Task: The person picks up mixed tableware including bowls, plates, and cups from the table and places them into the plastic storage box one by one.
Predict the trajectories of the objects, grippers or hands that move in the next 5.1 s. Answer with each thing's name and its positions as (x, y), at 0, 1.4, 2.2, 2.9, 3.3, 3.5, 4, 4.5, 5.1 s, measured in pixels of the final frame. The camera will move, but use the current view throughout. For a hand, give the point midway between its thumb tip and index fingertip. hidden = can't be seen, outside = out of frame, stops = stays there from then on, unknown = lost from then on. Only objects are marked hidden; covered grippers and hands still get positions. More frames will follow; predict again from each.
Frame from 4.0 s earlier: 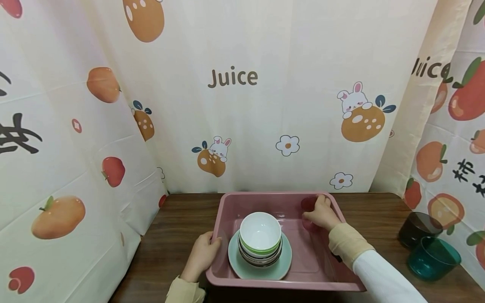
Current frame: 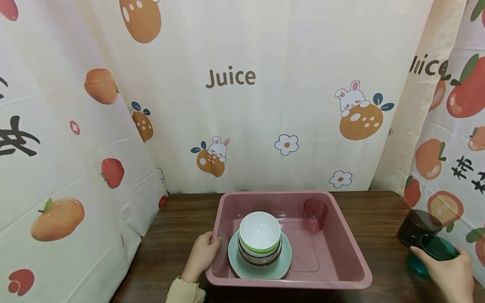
translucent teal cup: (431, 255) (383, 221) (330, 202) (318, 213) (319, 224) (320, 228) (320, 232) (319, 236) (319, 236)
right hand: (447, 252) (387, 213) (332, 193) (318, 210) (318, 221) (319, 226) (320, 233) (323, 238) (323, 236)

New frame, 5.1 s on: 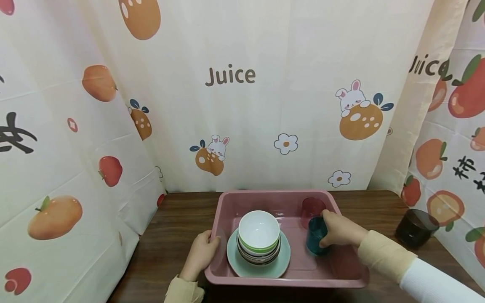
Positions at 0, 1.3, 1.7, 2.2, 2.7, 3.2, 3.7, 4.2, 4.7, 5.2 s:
translucent dark brown cup: (417, 229) (417, 229) (417, 229) (417, 229) (416, 231) (417, 230) (407, 218) (391, 209) (379, 210) (357, 222)
right hand: (322, 236) (384, 190) (414, 198) (422, 209) (419, 218) (423, 220) (408, 212) (394, 201) (376, 199) (355, 212)

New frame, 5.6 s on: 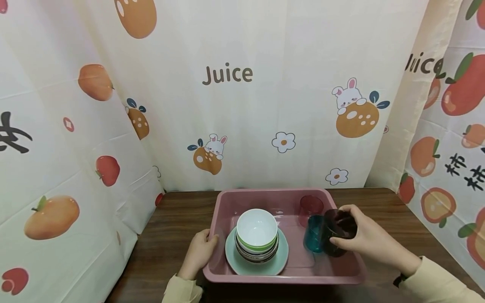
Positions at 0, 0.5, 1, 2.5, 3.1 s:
translucent dark brown cup: (338, 232) (330, 247) (331, 253) (327, 258) (328, 258)
right hand: (336, 226) (328, 244) (330, 250) (329, 261) (329, 260)

